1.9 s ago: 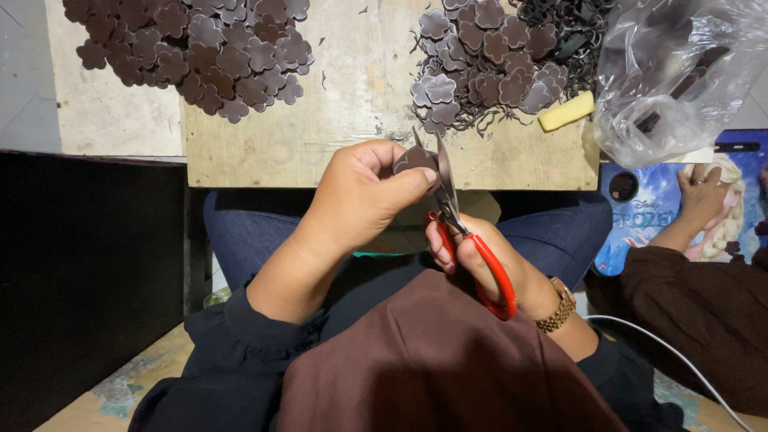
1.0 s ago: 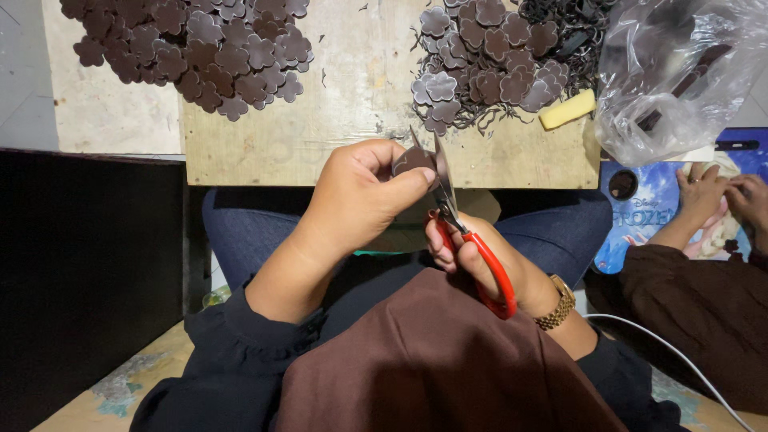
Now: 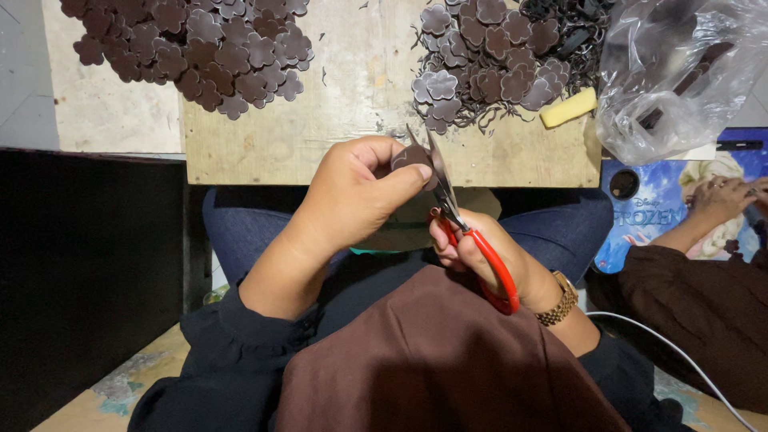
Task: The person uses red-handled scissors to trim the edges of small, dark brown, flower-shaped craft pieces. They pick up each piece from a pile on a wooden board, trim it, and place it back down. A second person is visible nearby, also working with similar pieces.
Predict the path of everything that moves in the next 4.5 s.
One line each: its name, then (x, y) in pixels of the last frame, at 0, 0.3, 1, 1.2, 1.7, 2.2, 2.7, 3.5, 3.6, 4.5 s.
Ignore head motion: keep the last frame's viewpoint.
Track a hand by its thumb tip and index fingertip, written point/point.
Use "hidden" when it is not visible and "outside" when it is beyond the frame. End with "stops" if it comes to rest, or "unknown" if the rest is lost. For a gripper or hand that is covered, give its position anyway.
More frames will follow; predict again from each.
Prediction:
red-handled scissors: (452, 217) (453, 217) (458, 216) (457, 216) (459, 217) (464, 216) (467, 211) (464, 209) (464, 209) (452, 212)
dark brown flower-shaped piece: (414, 164) (414, 164) (428, 173) (426, 170) (436, 173) (444, 177) (447, 172) (441, 166) (439, 166) (417, 168)
left hand: (425, 171)/(429, 174) (426, 171)/(432, 177) (430, 175)/(428, 173) (431, 173)/(428, 167) (432, 175)/(428, 173) (440, 178)/(435, 181) (444, 168)/(436, 175) (438, 165)/(433, 162) (436, 165)/(434, 162) (427, 161)/(424, 171)
right hand: (468, 243)/(445, 249) (464, 246)/(439, 244) (477, 246)/(423, 217) (472, 244)/(423, 229) (483, 248)/(429, 244) (482, 245)/(423, 223) (473, 228)/(430, 218) (468, 224)/(441, 227) (468, 224)/(443, 231) (460, 235)/(432, 237)

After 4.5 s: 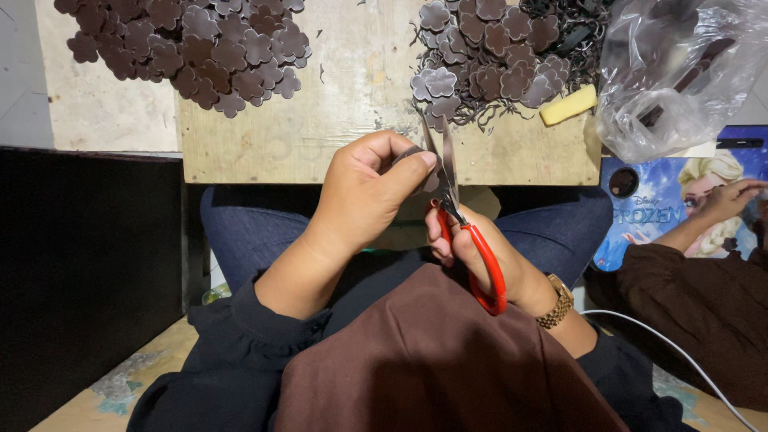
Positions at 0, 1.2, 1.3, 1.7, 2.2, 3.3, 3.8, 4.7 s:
dark brown flower-shaped piece: (418, 167) (407, 147) (407, 146) (413, 153) stops
left hand: (428, 159)/(425, 170) (419, 153)/(422, 141) (414, 153)/(424, 138) (421, 162)/(408, 135) (420, 164)/(408, 133) (423, 168)/(405, 139) (422, 167)/(404, 136) (421, 168)/(399, 136)

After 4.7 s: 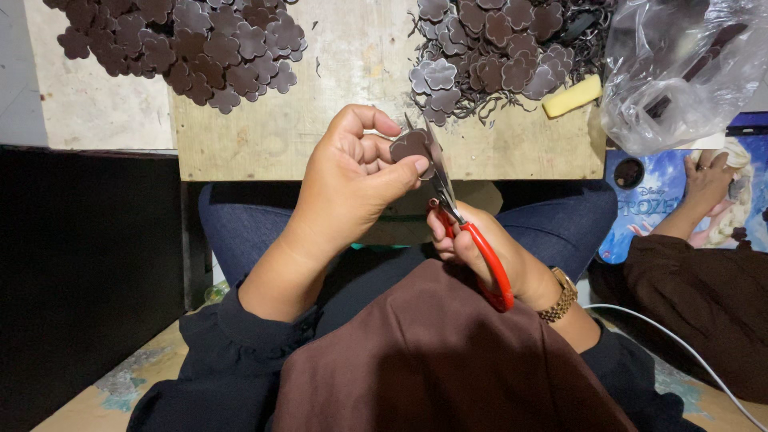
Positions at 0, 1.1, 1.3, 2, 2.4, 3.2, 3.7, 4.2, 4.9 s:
dark brown flower-shaped piece: (413, 151) (418, 153) (418, 154) (423, 155) (425, 154) (433, 169) (439, 170) (437, 172) (437, 166)
left hand: (419, 163)/(396, 130) (421, 163)/(393, 135) (419, 163)/(391, 135) (427, 164)/(399, 138) (427, 165)/(406, 139) (433, 171)/(429, 169) (438, 172)/(434, 170) (437, 176)/(432, 177) (437, 167)/(429, 170)
right hand: (462, 240)/(440, 241) (461, 244)/(435, 241) (463, 242)/(439, 241) (462, 240)/(436, 238) (463, 239)/(431, 235) (473, 240)/(416, 214) (475, 231)/(421, 210) (469, 233)/(428, 229) (461, 221)/(434, 227)

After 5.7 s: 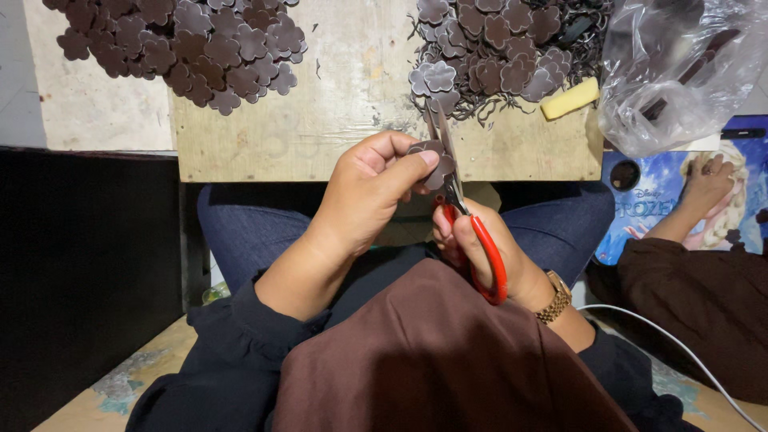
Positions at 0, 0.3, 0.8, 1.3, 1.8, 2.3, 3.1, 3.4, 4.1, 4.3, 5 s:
red-handled scissors: (457, 202) (459, 199) (449, 209) (451, 212) (452, 214) (456, 202) (555, 103) (566, 98) (567, 104) stops
dark brown flower-shaped piece: (431, 163) (431, 163) (413, 165) (414, 169) (410, 171) (405, 151) (421, 133) hidden hidden hidden hidden
left hand: (429, 157)/(431, 160) (428, 157)/(432, 156) (419, 159)/(416, 167) (421, 161)/(418, 170) (419, 167)/(416, 176) (411, 155)/(411, 158) (426, 141)/(419, 132) (472, 90)/(461, 80) (493, 141)/(493, 134) (500, 125)/(500, 116) (467, 123)/(457, 121)
right hand: (463, 219)/(443, 235) (462, 215)/(441, 229) (455, 229)/(433, 238) (461, 235)/(438, 243) (459, 234)/(444, 247) (463, 225)/(445, 234) (573, 106)/(528, 132) (568, 106)/(529, 127) (557, 107)/(532, 126) (552, 106)/(530, 127) (549, 101)/(531, 122)

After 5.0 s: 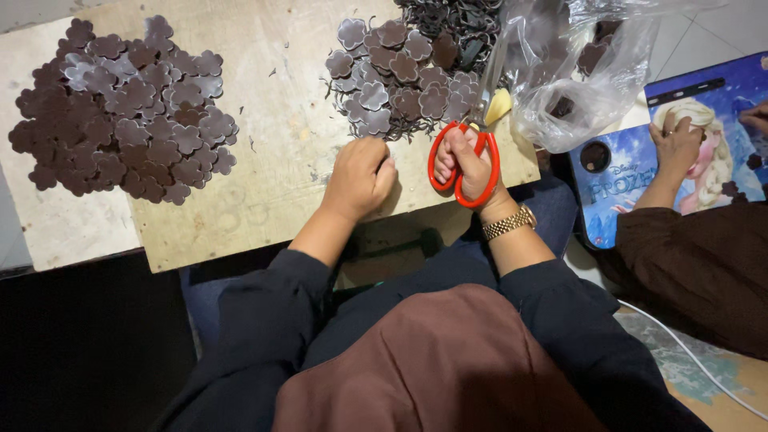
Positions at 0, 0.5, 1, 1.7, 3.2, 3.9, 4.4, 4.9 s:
dark brown flower-shaped piece: hidden (373, 134) (302, 149) (345, 93) (290, 76) (311, 66) (285, 73) (340, 41)
left hand: (390, 161)/(382, 161) (374, 137)/(369, 131) (302, 148)/(283, 128) (347, 86)/(323, 60) (288, 66)/(278, 60) (307, 55)/(294, 48) (283, 61)/(274, 64) (342, 24)/(336, 9)
right hand: (455, 125)/(449, 146) (451, 124)/(447, 145) (447, 124)/(445, 147) (441, 118)/(438, 146) (439, 118)/(441, 140) (438, 117)/(439, 140) stops

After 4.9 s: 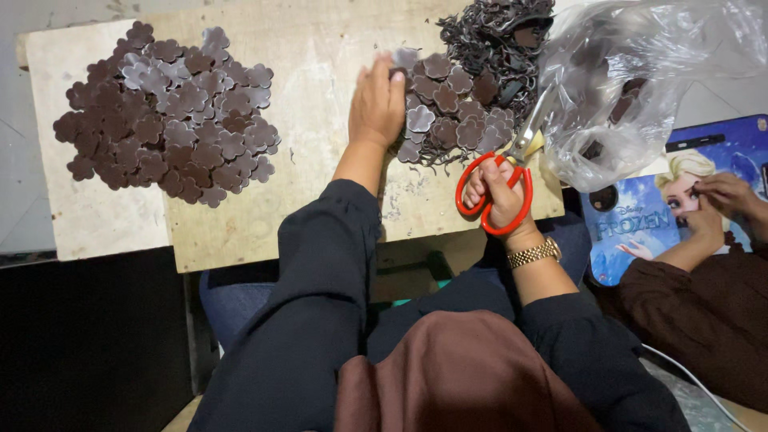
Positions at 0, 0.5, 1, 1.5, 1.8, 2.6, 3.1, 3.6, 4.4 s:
red-handled scissors: (512, 154) (514, 155) (515, 160) (512, 161) (485, 216) (457, 259) (452, 258) stops
dark brown flower-shaped piece: (397, 74) (373, 115) (426, 165) (433, 163) (432, 188) (424, 203) (420, 203) stops
left hand: (404, 60)/(397, 45) (382, 103)/(379, 101) (432, 167)/(429, 163) (436, 174)/(434, 166) (430, 196)/(434, 194) (420, 204)/(417, 216) (417, 203)/(415, 215) stops
right hand: (486, 149)/(480, 170) (487, 153)/(483, 173) (488, 156)/(481, 179) (486, 157)/(482, 182) (462, 240)/(449, 233) (475, 301)/(422, 269) (465, 297)/(423, 275) (460, 286)/(428, 287) (457, 284)/(435, 288)

